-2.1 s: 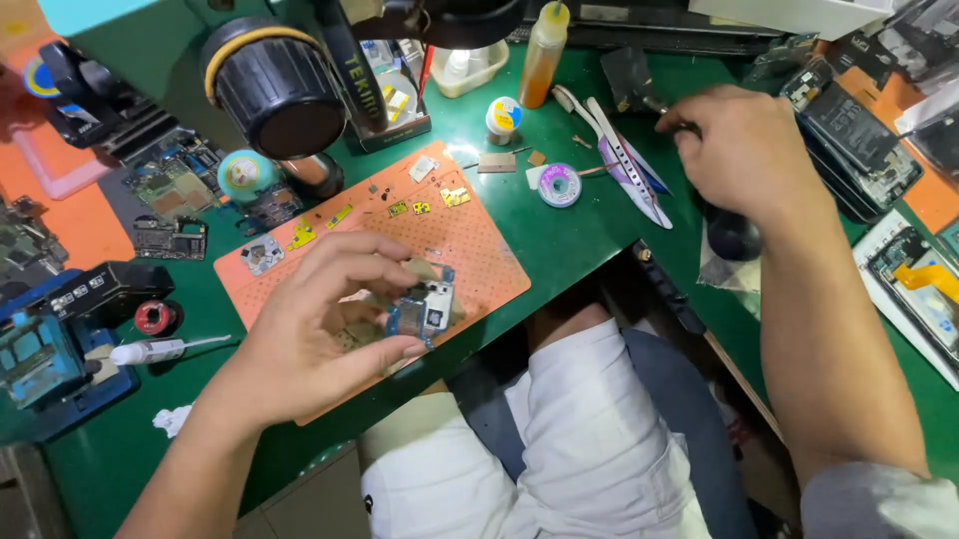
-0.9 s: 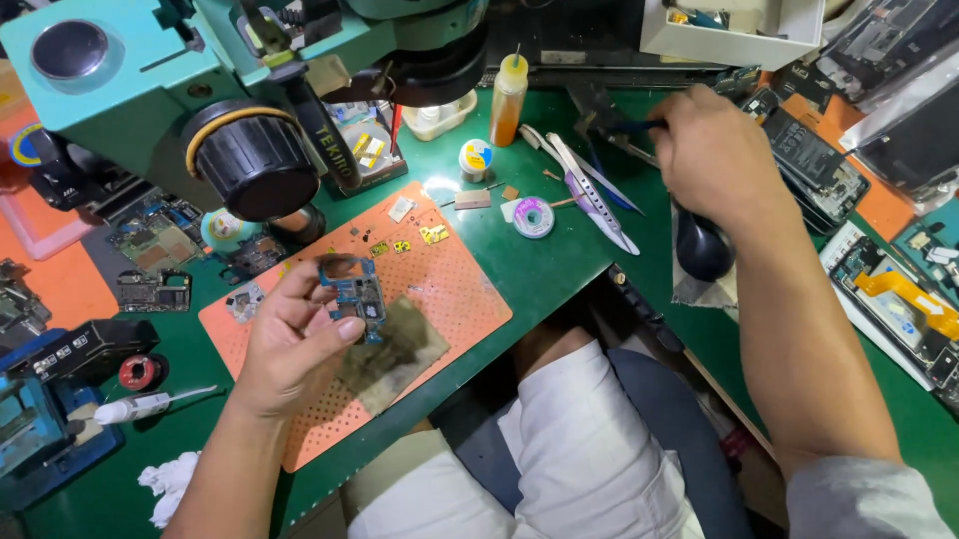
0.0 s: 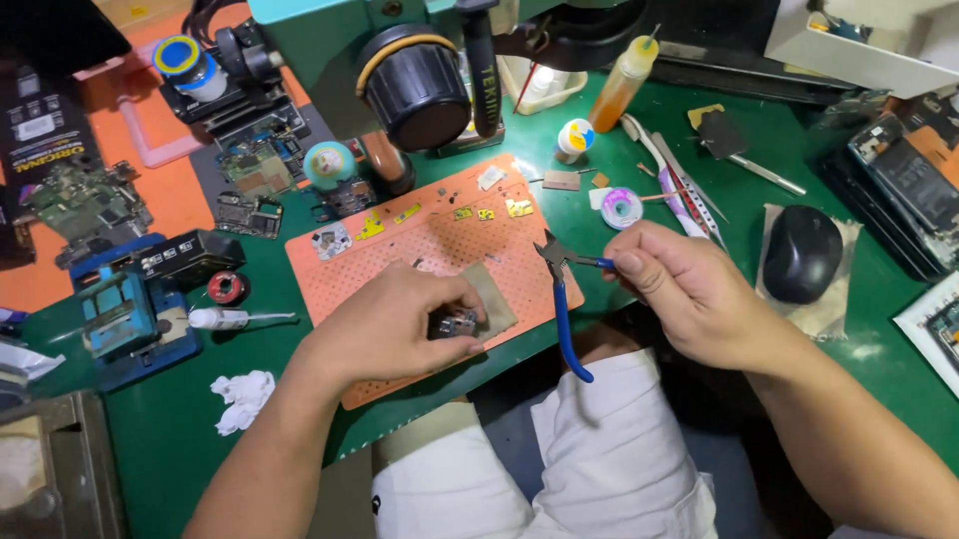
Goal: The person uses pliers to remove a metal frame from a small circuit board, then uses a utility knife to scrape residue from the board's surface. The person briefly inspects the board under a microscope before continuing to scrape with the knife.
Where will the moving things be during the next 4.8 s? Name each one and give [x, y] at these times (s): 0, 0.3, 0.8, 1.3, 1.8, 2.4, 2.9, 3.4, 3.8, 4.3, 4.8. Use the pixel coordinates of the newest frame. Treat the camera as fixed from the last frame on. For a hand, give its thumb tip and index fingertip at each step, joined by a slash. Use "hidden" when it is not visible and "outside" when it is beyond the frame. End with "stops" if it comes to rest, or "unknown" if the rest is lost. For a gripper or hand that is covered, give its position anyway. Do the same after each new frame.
small blue circuit board: [454, 322] [453, 332] [453, 332] hidden hidden [445, 315] [478, 296] [486, 302] [491, 304] [492, 305] [498, 312]
blue-handled cutting pliers: [566, 281] [526, 306] [460, 267] [471, 281] [528, 300] [588, 286] [571, 292] [579, 299] [571, 298] [570, 298] [567, 304]
left hand: [475, 346]/[474, 325] [481, 326]/[504, 258] [426, 251]/[450, 236] [440, 261]/[467, 254] [494, 316]/[516, 287] [449, 348]/[437, 287] [482, 292]/[503, 259] [461, 288]/[499, 239] [468, 300]/[505, 247] [479, 308]/[506, 253] [490, 324]/[510, 263]
right hand: [628, 257]/[616, 280] [582, 292]/[565, 313] [574, 315]/[563, 256] [567, 328]/[555, 291] [556, 333]/[534, 288] [586, 311]/[536, 255] [574, 309]/[541, 280] [567, 308]/[567, 258] [567, 310]/[568, 259] [572, 310]/[571, 267] [559, 316]/[565, 269]

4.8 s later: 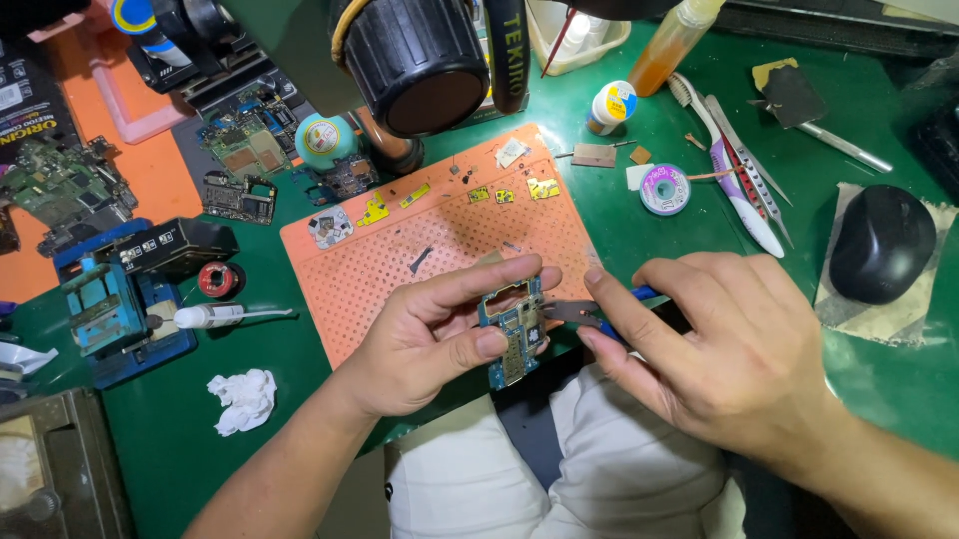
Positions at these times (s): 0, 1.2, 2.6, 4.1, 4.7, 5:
blue-handled cutting pliers: [595, 314] [577, 327] stops
left hand: [503, 342]/[528, 266] [531, 385]/[493, 294] [546, 357]/[494, 306] [541, 370]/[487, 308] stops
right hand: [585, 331]/[596, 277] [572, 340]/[580, 294] [555, 343]/[571, 297] [565, 346]/[562, 296] stops

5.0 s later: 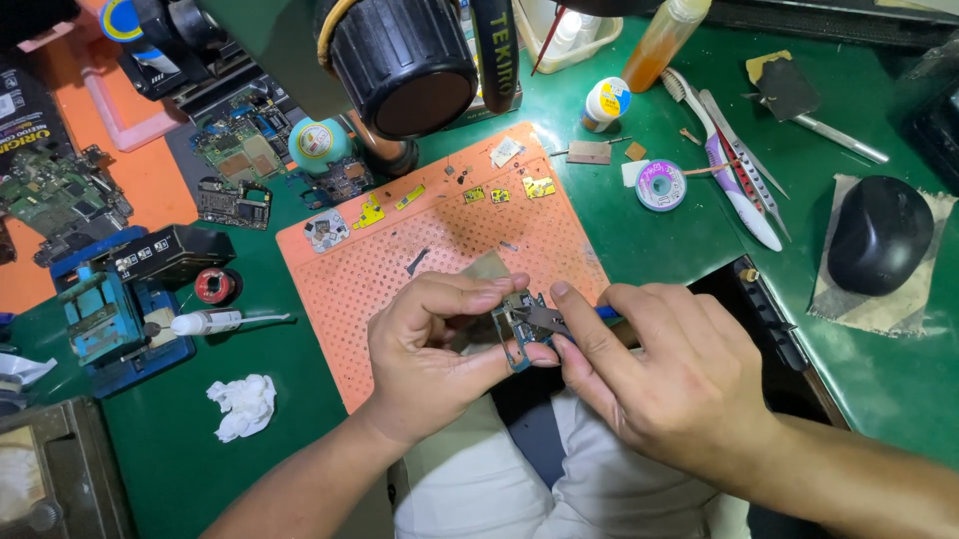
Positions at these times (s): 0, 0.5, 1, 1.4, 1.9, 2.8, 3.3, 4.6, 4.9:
small blue circuit board: [523, 329] [524, 334] [523, 329] [523, 329] [527, 327] [521, 330] [524, 330] [525, 354] [521, 350]
blue-handled cutting pliers: [566, 325] [584, 317] [564, 317] [565, 318] [563, 318] [574, 318] [570, 319] [604, 322] [592, 324]
left hand: [544, 363]/[485, 311] [532, 379]/[493, 294] [537, 374]/[488, 292] [540, 368]/[488, 296] [540, 361]/[495, 301] [531, 374]/[500, 287] [537, 369]/[502, 290] [521, 375]/[526, 294] [517, 376]/[520, 291]
right hand: [557, 340]/[558, 290] [581, 338]/[575, 275] [564, 343]/[552, 293] [559, 340]/[555, 295] [566, 338]/[554, 297] [574, 334]/[572, 289] [569, 336]/[569, 293] [597, 343]/[585, 296] [589, 337]/[585, 297]

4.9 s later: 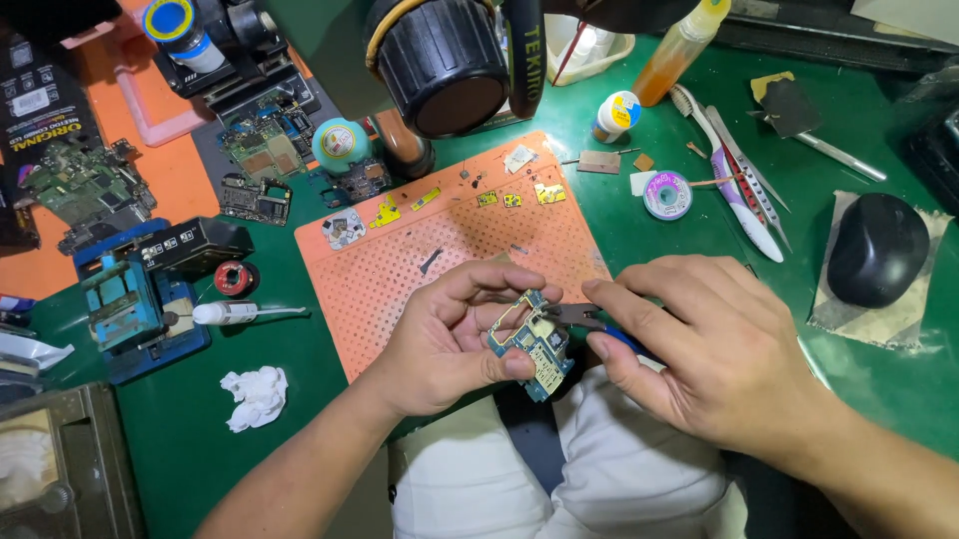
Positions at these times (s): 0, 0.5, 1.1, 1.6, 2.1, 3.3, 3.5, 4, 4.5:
small blue circuit board: [530, 344] [533, 360] [541, 375] [530, 333] [535, 331] [538, 339] [537, 339] [538, 343] [553, 382]
blue-handled cutting pliers: [599, 320] [592, 332] [618, 340] [582, 329] [575, 329] [586, 328] [585, 329] [585, 330] [623, 351]
left hand: [526, 369]/[531, 289] [531, 388]/[532, 303] [537, 398]/[553, 321] [538, 373]/[486, 302] [538, 362]/[491, 313] [545, 378]/[501, 308] [546, 381]/[502, 310] [547, 381]/[503, 309] [549, 417]/[539, 328]
right hand: [596, 333]/[594, 295] [594, 349]/[588, 315] [627, 359]/[601, 319] [586, 347]/[589, 297] [575, 350]/[578, 301] [585, 348]/[587, 304] [587, 345]/[585, 302] [587, 343]/[581, 314] [631, 361]/[588, 345]

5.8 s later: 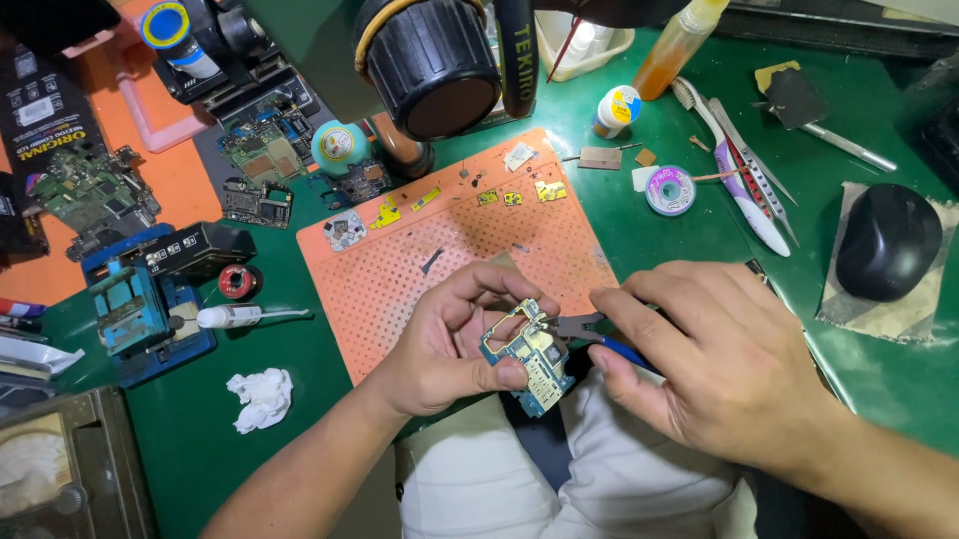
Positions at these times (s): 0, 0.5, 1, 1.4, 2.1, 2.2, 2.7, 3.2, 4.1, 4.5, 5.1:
small blue circuit board: [527, 356] [531, 354] [530, 371] [529, 366] [526, 367] [524, 361] [530, 356] [536, 340] [539, 343] [545, 380] [546, 370]
blue-handled cutting pliers: [596, 331] [602, 330] [617, 340] [621, 341] [626, 341] [616, 331] [604, 325] [591, 325] [587, 329] [625, 347] [630, 332]
left hand: [521, 378]/[527, 297] [526, 371]/[526, 297] [522, 379]/[541, 311] [521, 373]/[546, 311] [517, 379]/[545, 294] [512, 372]/[533, 298] [520, 379]/[523, 294] [544, 387]/[508, 296] [546, 383]/[506, 315] [541, 409]/[544, 330] [541, 397]/[544, 315]
right hand: [596, 350]/[599, 300] [603, 347]/[590, 319] [622, 349]/[596, 340] [628, 358]/[596, 329] [632, 360]/[610, 323] [624, 351]/[603, 315] [606, 345]/[608, 295] [587, 344]/[600, 291] [585, 344]/[591, 310] [626, 358]/[599, 348] [636, 350]/[611, 316]

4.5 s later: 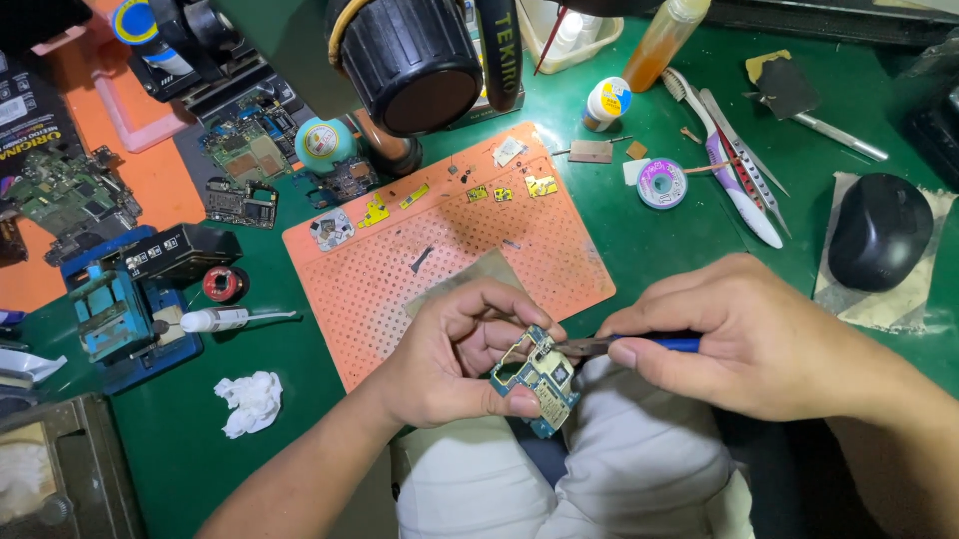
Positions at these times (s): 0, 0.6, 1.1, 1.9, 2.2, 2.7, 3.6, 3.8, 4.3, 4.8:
small blue circuit board: [535, 380] [536, 370] [519, 356] [522, 361] [530, 377] [520, 357] [521, 373] [524, 383] [527, 395] [522, 385]
blue-handled cutting pliers: [614, 346] [619, 330] [584, 317] [590, 330] [610, 337] [615, 313] [607, 330] [615, 342] [625, 353] [620, 350]
left hand: [531, 410]/[533, 329] [531, 398]/[533, 314] [509, 377]/[510, 296] [515, 386]/[517, 305] [524, 396]/[542, 321] [508, 367]/[522, 298] [511, 390]/[532, 315] [510, 392]/[540, 326] [515, 397]/[557, 340] [512, 388]/[555, 331]
right hand: [615, 357]/[589, 347] [625, 349]/[599, 314] [587, 342]/[587, 279] [594, 350]/[594, 302] [619, 353]/[594, 325] [617, 333]/[607, 277] [608, 352]/[599, 302] [623, 360]/[605, 314] [644, 360]/[614, 347] [642, 365]/[608, 342]

